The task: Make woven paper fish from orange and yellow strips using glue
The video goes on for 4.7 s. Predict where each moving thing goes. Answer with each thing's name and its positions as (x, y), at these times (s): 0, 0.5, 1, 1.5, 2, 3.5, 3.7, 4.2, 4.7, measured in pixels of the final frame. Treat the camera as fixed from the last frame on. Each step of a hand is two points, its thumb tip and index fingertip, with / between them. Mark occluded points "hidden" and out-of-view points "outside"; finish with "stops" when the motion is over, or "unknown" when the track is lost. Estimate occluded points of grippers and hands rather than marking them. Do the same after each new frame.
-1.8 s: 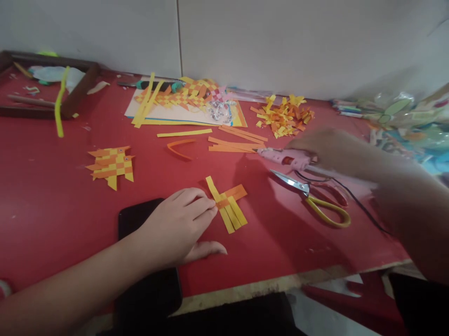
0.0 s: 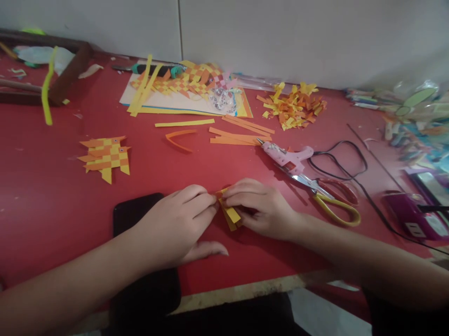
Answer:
left hand: (228, 253)/(215, 213) (229, 252)/(217, 210) (231, 250)/(217, 208) (224, 251)/(222, 200) (220, 267)/(222, 199) (228, 267)/(228, 212) (227, 266)/(229, 210) (228, 260)/(229, 210) (229, 259)/(228, 210)
right hand: (234, 205)/(224, 209) (233, 210)/(221, 213) (246, 224)/(223, 214) (256, 225)/(234, 222) (240, 214)/(234, 203) (245, 205)/(232, 206) (244, 203)/(236, 200) (235, 200)/(230, 191) (233, 198)/(232, 200)

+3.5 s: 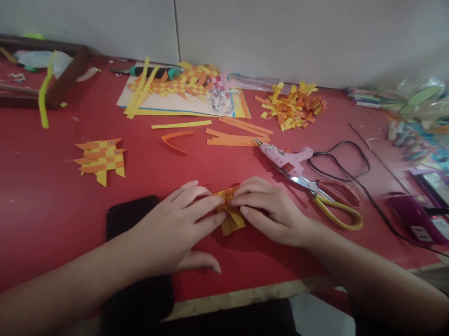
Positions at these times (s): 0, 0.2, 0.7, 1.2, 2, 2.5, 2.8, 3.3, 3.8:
bent orange paper strip: (168, 140) (168, 140) (168, 140) (168, 140) (168, 140) (168, 140) (168, 140) (194, 135) (216, 215)
left hand: (223, 272)/(224, 215) (222, 271)/(225, 213) (223, 265)/(225, 213) (224, 264)/(224, 212) (226, 262)/(223, 208) (222, 269)/(221, 208) (223, 272)/(223, 210) (218, 244)/(226, 203) unknown
right hand: (241, 208)/(228, 209) (241, 206)/(232, 203) (231, 203)/(226, 193) (229, 200)/(228, 203) (232, 197)/(243, 203) (237, 195)/(235, 198) (196, 158)/(196, 158) (209, 159)/(205, 164) (242, 214)/(230, 219)

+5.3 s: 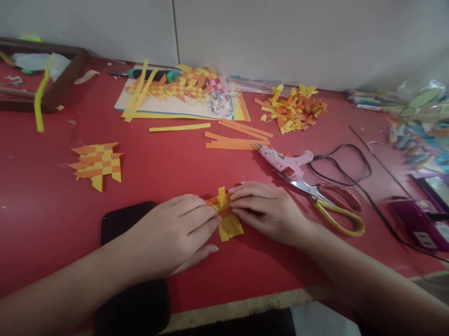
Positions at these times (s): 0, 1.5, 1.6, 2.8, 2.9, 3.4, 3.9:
left hand: (218, 245)/(220, 221) (222, 256)/(216, 221) (221, 256)/(215, 222) (219, 257)/(221, 219) stops
right hand: (236, 209)/(231, 211) (242, 203)/(236, 189) (242, 202)/(236, 188) (243, 201)/(236, 189) (242, 202)/(236, 189) (243, 201)/(234, 190) (261, 200)/(241, 187)

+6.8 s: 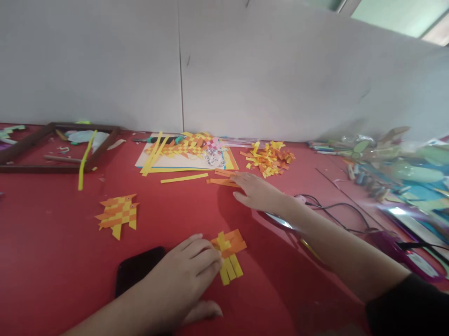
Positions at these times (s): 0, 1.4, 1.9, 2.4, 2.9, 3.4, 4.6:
pink hot glue gun: (299, 200) hidden hidden (263, 243) (258, 245) hidden (278, 206)
straight orange paper strip: (226, 183) (220, 191) stops

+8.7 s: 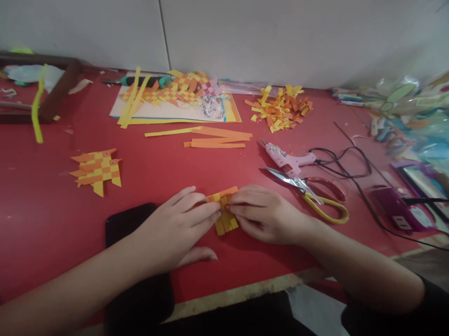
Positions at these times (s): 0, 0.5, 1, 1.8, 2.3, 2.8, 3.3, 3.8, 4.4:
woven orange and yellow paper strips: (224, 204) (224, 205) (218, 207) (222, 203) (226, 208) (227, 211) (225, 209) (220, 203) (238, 188)
left hand: (216, 255)/(221, 213) (218, 256)/(223, 212) (212, 222)/(205, 191) (214, 209)/(184, 157) (231, 215)/(218, 201) (230, 217)/(221, 204) (225, 209)/(226, 200) (217, 199)/(217, 192) (222, 207)/(209, 198)
right hand: (238, 215)/(226, 215) (238, 215)/(229, 218) (236, 207)/(228, 206) (234, 200)/(241, 200) (231, 213)/(234, 214) (224, 226)/(232, 225) (225, 222)/(237, 225) (228, 216)/(233, 217) (245, 203)/(242, 202)

